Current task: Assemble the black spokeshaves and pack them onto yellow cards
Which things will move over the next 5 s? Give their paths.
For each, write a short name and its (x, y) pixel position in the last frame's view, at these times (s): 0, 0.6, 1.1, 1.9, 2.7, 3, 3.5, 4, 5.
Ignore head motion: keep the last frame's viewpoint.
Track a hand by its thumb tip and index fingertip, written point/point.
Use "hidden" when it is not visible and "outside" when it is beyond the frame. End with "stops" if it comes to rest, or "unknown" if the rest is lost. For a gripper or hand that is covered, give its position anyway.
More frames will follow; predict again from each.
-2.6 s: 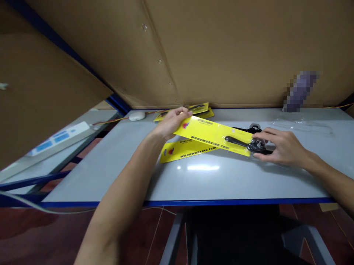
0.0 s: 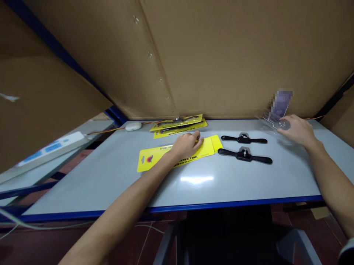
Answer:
yellow backing card: (177, 154) (171, 149) (167, 152) stops
yellow backing card: (187, 160) (182, 153) hidden hidden hidden hidden hidden hidden hidden
yellow backing card: (177, 123) (177, 123) (180, 122) (179, 123) (179, 123) (179, 123) (181, 125) (201, 128) (222, 146)
black spokeshave: (244, 138) (244, 138) (240, 138) (240, 138) (238, 132) stops
black spokeshave: (244, 155) (244, 155) (243, 147) (245, 142) (243, 137) (242, 137) (242, 137) (242, 138) hidden
black spokeshave: (178, 121) (178, 121) (178, 120) (177, 122) (177, 121) (177, 121) (185, 123) (209, 128) (233, 149)
clear plastic blister cover: (275, 121) (287, 134) stops
clear plastic blister cover: (178, 120) (178, 120) (178, 120) (177, 121) (177, 121) (177, 120) (184, 123) (205, 127) (228, 147)
left hand: (202, 138)/(199, 140) (201, 137)/(191, 144) (185, 128)/(182, 120) (177, 128)/(172, 118) (181, 127)/(174, 119) (179, 127)/(174, 120) (184, 129)/(182, 121) (205, 136)/(205, 132) (196, 123)/(206, 122)
right hand: (277, 128)/(279, 122) (268, 131)/(264, 126) (246, 152)/(240, 138) (245, 148)/(244, 137) (244, 141)/(240, 131) (245, 141)/(242, 131) (247, 138)/(243, 130) (254, 134)/(254, 139) (243, 157)/(238, 136)

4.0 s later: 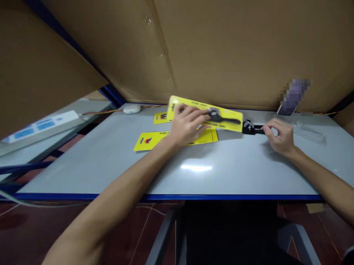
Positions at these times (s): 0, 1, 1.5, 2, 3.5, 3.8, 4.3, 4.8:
yellow backing card: (205, 115) (227, 137) stops
black spokeshave: (214, 116) (239, 141) stops
clear plastic blister cover: (210, 114) (234, 138) stops
left hand: (209, 125)/(209, 120) (201, 109)/(211, 109) (210, 117)/(230, 128) (211, 130)/(223, 132) (218, 127)/(210, 136) (218, 128)/(211, 136) (218, 128)/(211, 134) (209, 118)/(214, 124)
right hand: (264, 126)/(262, 132) (248, 150)/(244, 128) (249, 149)/(244, 127) (250, 146)/(246, 125) (251, 144)/(247, 124) (251, 144)/(247, 123) (251, 144)/(247, 122) (250, 148)/(247, 127)

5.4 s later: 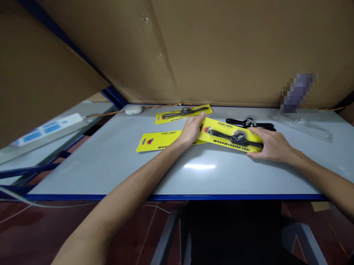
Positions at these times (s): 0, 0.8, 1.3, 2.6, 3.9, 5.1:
yellow backing card: (230, 135) (226, 134) (220, 132) (183, 128) (176, 138) (175, 137)
clear plastic blister cover: (236, 137) (233, 136) (235, 136) (237, 140) (287, 115) (305, 126)
left hand: (211, 111)/(208, 125) (203, 110)/(206, 120) (196, 106)/(198, 118) (164, 102)/(159, 94) (195, 115)/(192, 123) (200, 122)/(198, 125)
right hand: (249, 152)/(246, 131) (246, 152)/(246, 133) (245, 152)/(247, 136) (249, 148)/(247, 137) (293, 120)/(300, 110) (254, 143)/(249, 142)

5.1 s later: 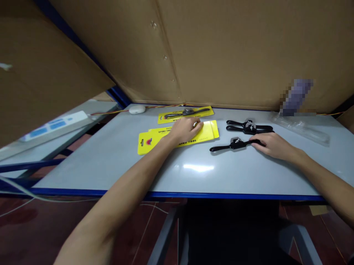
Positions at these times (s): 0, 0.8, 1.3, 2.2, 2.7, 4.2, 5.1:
yellow backing card: (176, 137) (177, 138) (177, 138) (183, 132) (186, 133) (188, 135) (188, 135)
black spokeshave: (238, 144) (251, 140) (251, 139) (251, 135) stops
left hand: (202, 123)/(199, 126) (209, 144)/(211, 126) (209, 140)/(211, 126) (213, 133)/(214, 121) (216, 141)/(220, 130) (177, 118)/(178, 115) (174, 118)/(177, 117)
right hand: (253, 144)/(249, 143) (263, 142)/(265, 142) (262, 140)/(265, 140) (262, 138)/(266, 138) (262, 138)/(265, 138) (262, 135)/(263, 140) (262, 137)/(262, 140)

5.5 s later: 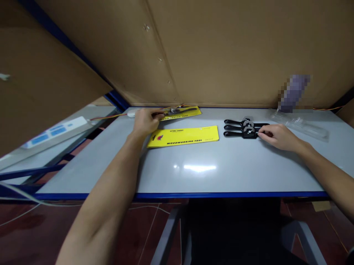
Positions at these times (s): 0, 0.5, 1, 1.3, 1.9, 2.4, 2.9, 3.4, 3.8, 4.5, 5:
yellow backing card: (174, 113) (191, 103) (230, 127) (238, 125) (239, 125) (241, 129) (240, 132) (235, 132) (232, 130) (192, 122) (191, 130)
black spokeshave: (174, 112) (201, 106) (242, 133) (246, 130) (249, 129) (252, 131) (252, 135) (247, 135) (247, 133) (252, 134) (252, 135)
clear plastic blister cover: (174, 112) (198, 103) (239, 130) (244, 127) (245, 127) (249, 129) (248, 133) (244, 133) (245, 131) (250, 133) (250, 132)
left hand: (162, 114)/(164, 112) (185, 107)/(188, 105) (222, 138)/(235, 135) (206, 118)/(206, 101) (205, 122)/(210, 123) (210, 131)/(209, 132) (212, 133)/(208, 136) (212, 125)/(204, 132) (206, 122)/(202, 128) (168, 106)/(166, 101) (179, 111)/(177, 115)
right hand: (260, 135)/(260, 138) (260, 131)/(255, 121) (254, 140)/(249, 117) (258, 137)/(256, 114) (259, 136)/(257, 113) (261, 134)/(256, 112) (257, 137)/(252, 116) (254, 146)/(248, 122) (255, 144)/(248, 122) (257, 142)/(250, 124) (256, 141)/(250, 123)

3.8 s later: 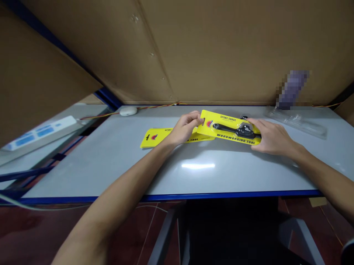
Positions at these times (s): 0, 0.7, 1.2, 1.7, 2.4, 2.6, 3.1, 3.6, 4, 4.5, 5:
yellow backing card: (230, 128) (189, 121) (188, 128) (176, 120) (168, 132) (167, 131) (173, 133) (174, 134) (176, 132) (177, 128) (177, 128)
black spokeshave: (245, 131) (250, 133) (250, 133) (253, 138) (253, 138) (253, 138) (250, 136) (248, 136) (246, 139) (244, 143) (241, 144)
clear plastic blister cover: (242, 130) (248, 132) (248, 130) (255, 108) (292, 118) (293, 118) (297, 122) stops
left hand: (203, 120)/(199, 127) (163, 104)/(161, 98) (174, 109)/(172, 113) (175, 110)/(174, 116) (206, 140)/(204, 120) (208, 143)/(206, 123) (211, 140)/(208, 124) (215, 140)/(215, 126) (213, 138)/(214, 126) (230, 148)/(233, 136) (238, 152)/(232, 144)
right hand: (253, 143)/(246, 120) (255, 140)/(248, 122) (254, 139)/(248, 121) (266, 123)/(269, 103) (282, 120)/(293, 112) (269, 122)/(270, 109) (250, 140)/(248, 124) (249, 138)/(253, 132) (247, 139)/(250, 135) (244, 145)/(246, 138) (241, 147)/(242, 139)

